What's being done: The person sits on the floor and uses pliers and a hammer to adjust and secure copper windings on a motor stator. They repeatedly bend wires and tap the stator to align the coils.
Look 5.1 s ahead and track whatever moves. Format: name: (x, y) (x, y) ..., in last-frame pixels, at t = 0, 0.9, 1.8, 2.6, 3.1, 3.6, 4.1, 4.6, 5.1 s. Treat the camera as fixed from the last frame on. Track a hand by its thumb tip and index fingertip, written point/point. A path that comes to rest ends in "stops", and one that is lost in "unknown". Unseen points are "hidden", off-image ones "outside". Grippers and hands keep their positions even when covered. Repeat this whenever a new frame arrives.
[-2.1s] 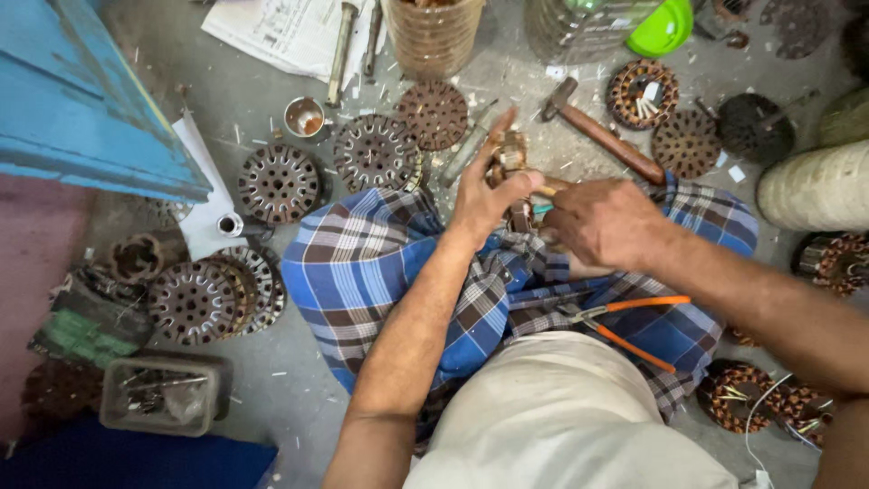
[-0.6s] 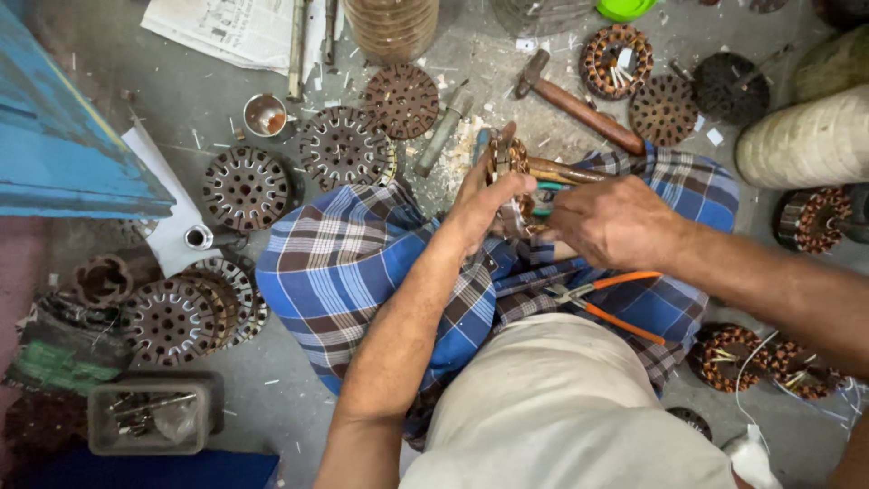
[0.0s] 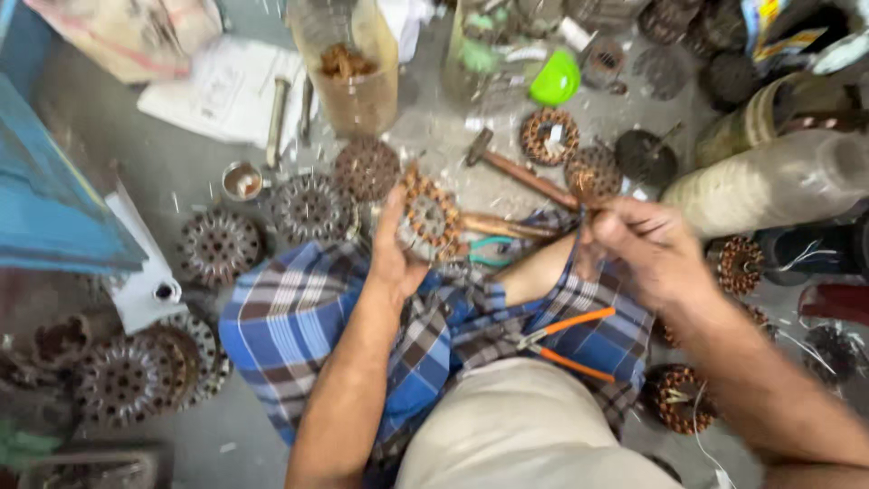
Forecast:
motor stator with partial copper windings: (428, 220) (383, 215) (361, 204) (397, 210) (409, 199) (400, 201) (406, 200) (402, 201) (408, 206)
teal-handled pliers: (478, 250) (478, 250) (467, 256) (448, 202) (503, 184) (477, 291) (475, 281) (480, 288) (489, 273)
small clump of copper wire: (587, 193) (418, 69) hidden hidden hidden hidden hidden hidden hidden
left hand: (395, 196)/(431, 189) (317, 202)/(382, 176) (275, 205)/(365, 167) (351, 194)/(371, 176) (402, 210)/(399, 185) (401, 211)/(383, 182) (407, 212)/(382, 181) (403, 213)/(377, 181) (410, 218)/(382, 182)
right hand: (601, 228)/(589, 242) (444, 104)/(445, 93) (482, 258)/(477, 247) (427, 222)/(427, 224) (500, 205)/(488, 208) (485, 286)/(482, 310) (465, 287)/(471, 316) (476, 307)/(471, 319) (498, 272)/(490, 295)

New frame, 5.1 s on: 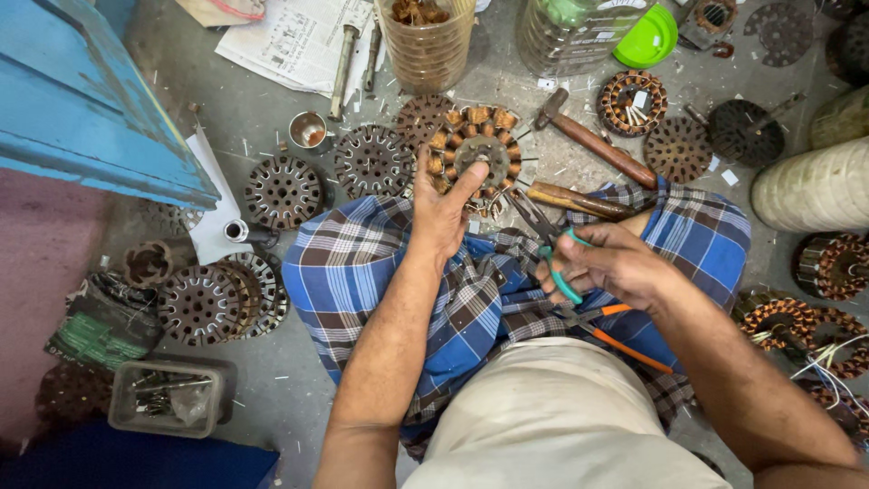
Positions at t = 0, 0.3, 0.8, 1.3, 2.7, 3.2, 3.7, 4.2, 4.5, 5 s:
motor stator with partial copper windings: (478, 159) (484, 161) (477, 156) (482, 165) (449, 163) (447, 160) (446, 163) (476, 175) (488, 177) (489, 180)
teal-handled pliers: (551, 242) (552, 249) (583, 215) (515, 160) (550, 234) (518, 213) (540, 247) hidden hidden hidden
left hand: (480, 171)/(454, 131) (484, 173)/(458, 132) (476, 170)/(453, 134) (453, 162)/(488, 147) (412, 171)/(448, 125) (411, 163)/(459, 137) (414, 167)/(443, 136) (464, 178)/(478, 151) (469, 177)/(479, 127) (457, 159)/(489, 133)
right hand: (565, 240)/(552, 263) (572, 236)/(577, 274) (581, 233)/(563, 232) (508, 186)/(527, 162) (535, 257)/(568, 233) (502, 221)/(523, 223) (528, 253)/(548, 235) (508, 239)/(508, 213) (517, 232)/(522, 218) (532, 209)/(531, 203)

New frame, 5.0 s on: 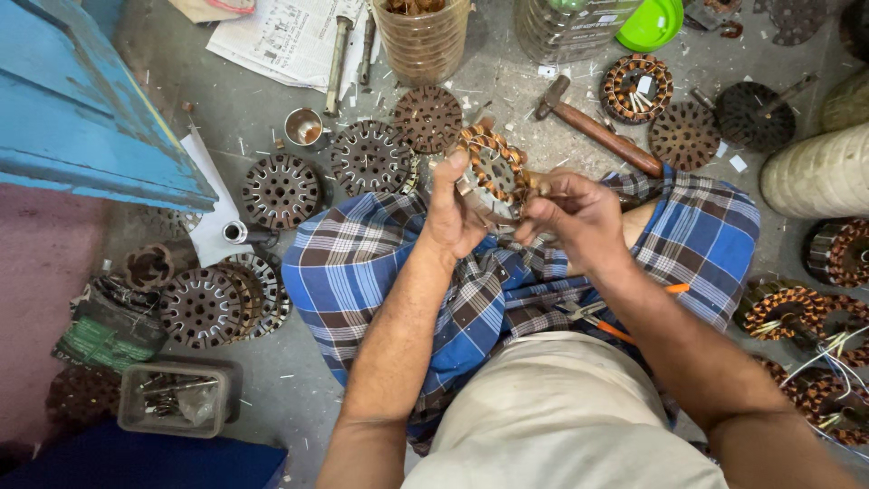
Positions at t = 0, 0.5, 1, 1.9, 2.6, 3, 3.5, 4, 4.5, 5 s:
motor stator with partial copper windings: (490, 175) (483, 182) (510, 213) hidden (481, 209) stops
elongated copper wire coil bundle: hidden (696, 126) (623, 199) (620, 246) (647, 248) (646, 251) (665, 278) (674, 283) (683, 288) (669, 299)
left hand: (456, 155)/(490, 125) (488, 170)/(484, 146) (528, 260)/(529, 180) (594, 253)/(596, 234) (597, 232)/(602, 230) (599, 233)/(596, 231) (597, 247)/(595, 244) (639, 295)/(689, 238) (615, 282)/(627, 257) (611, 297)/(618, 274)
right hand: (536, 205)/(534, 198) (724, 122)/(729, 125) (649, 182)/(644, 176) (601, 222)/(606, 210) (623, 224)/(631, 215) (753, 141)/(756, 129) (666, 266)/(651, 245) (669, 284)/(650, 257) (671, 279)/(659, 254) (660, 286)/(643, 264)

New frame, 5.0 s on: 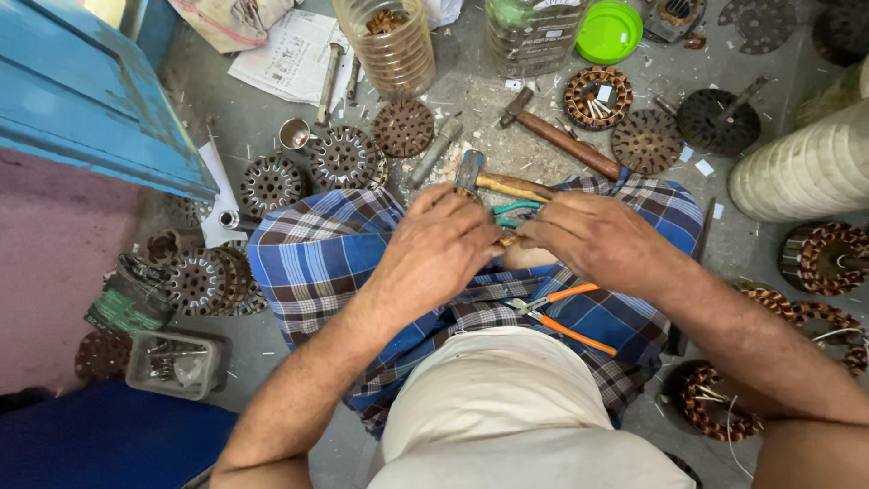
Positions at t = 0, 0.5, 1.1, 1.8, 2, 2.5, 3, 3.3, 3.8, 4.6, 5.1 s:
motor stator with partial copper windings: (453, 211) (453, 211) (453, 211) (453, 211) (453, 211) (453, 211) (453, 211) (453, 211) (460, 223) (482, 145) (462, 138)
elongated copper wire coil bundle: (509, 242) (511, 245) (516, 251) (491, 243) (471, 247) (400, 255) (224, 345) (229, 338) (239, 347) stops
left hand: (493, 257)/(497, 234) (488, 252)/(500, 230) (493, 253)/(501, 229) (461, 257)/(466, 231) (459, 260)/(455, 244) (374, 282)/(374, 260) (222, 348)/(219, 348) (219, 344)/(216, 344) (269, 266)/(262, 256) (459, 158)/(472, 150) (438, 153)/(441, 129)
right hand: (545, 251)/(527, 229) (519, 242)/(515, 263) (526, 241)/(516, 259) (503, 241)/(499, 239) (481, 257)/(481, 234) (451, 236)/(459, 267) (450, 224)/(464, 224) (475, 214)/(481, 207) (477, 218)/(482, 210) (526, 147)/(521, 140) (471, 177)/(487, 145)

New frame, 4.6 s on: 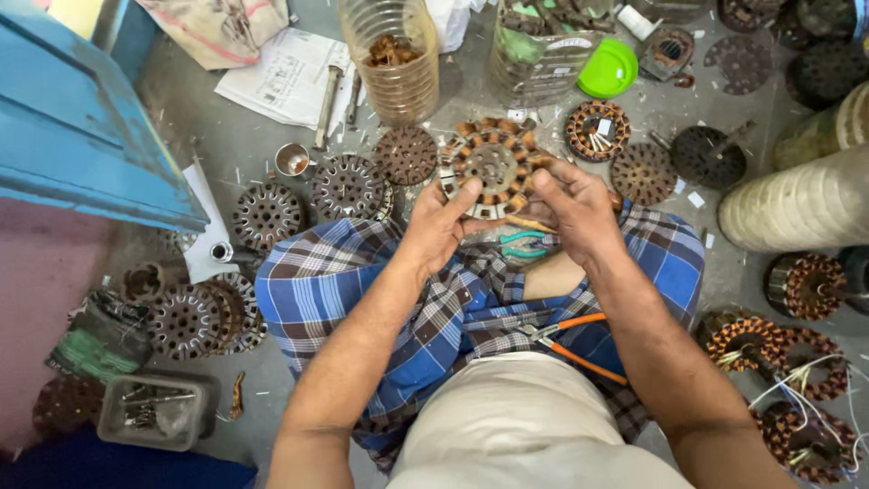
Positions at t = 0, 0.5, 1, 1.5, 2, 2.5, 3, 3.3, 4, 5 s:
motor stator with partial copper windings: (490, 168) (471, 161) (399, 166) (389, 157) (431, 188) (443, 202) (446, 203) (448, 202) (443, 195) (452, 197)
teal-handled pliers: (516, 244) (516, 244) (516, 244) (499, 240) (542, 194) (563, 182) (547, 205) (543, 205) (621, 150) (538, 222)
left hand: (472, 186)/(482, 175) (451, 180)/(450, 151) (326, 158)/(399, 126) (309, 143)/(376, 105) (366, 152)/(439, 142) (389, 168)/(460, 153) (402, 179)/(463, 154) (407, 182)/(460, 148) (409, 175)/(446, 138) (426, 180)/(442, 134)
right hand: (539, 177)/(532, 167) (484, 205)/(500, 173) (504, 240)/(499, 209) (507, 233)/(511, 227) (524, 211)/(529, 213) (550, 208)/(553, 184) (543, 225)/(547, 222) (536, 221)/(546, 235) (586, 171)/(585, 179) (521, 233)/(541, 229)

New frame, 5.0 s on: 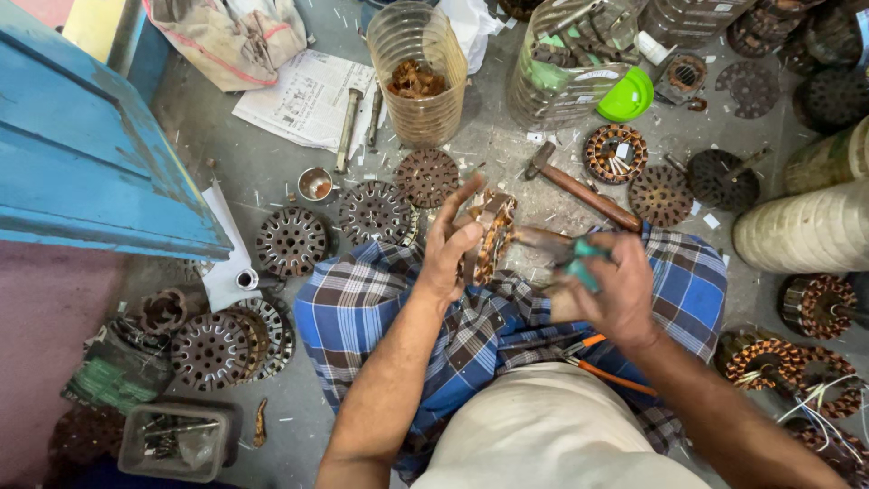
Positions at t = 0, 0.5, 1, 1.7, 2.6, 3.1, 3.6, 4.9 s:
motor stator with partial copper windings: (492, 238) (490, 236) (498, 224) (494, 221) (479, 220) (482, 228) (485, 227) (491, 235)
teal-handled pliers: (577, 258) (543, 253) (553, 252) (540, 244) (663, 193) (532, 254) (532, 260) (528, 262)
left hand: (474, 226)/(481, 179) (469, 218)/(483, 185) (468, 205)/(482, 180) (474, 206)/(487, 177) (455, 196)/(473, 185) (460, 202)/(481, 184) (464, 205)/(484, 182) (470, 207)/(494, 196)
right hand: (564, 270)/(581, 265) (555, 261)/(530, 263) (564, 260)/(540, 271) (562, 252)/(532, 265) (649, 193)/(631, 195) (531, 275)/(539, 262) (529, 279)/(537, 274) (523, 276)/(525, 291)

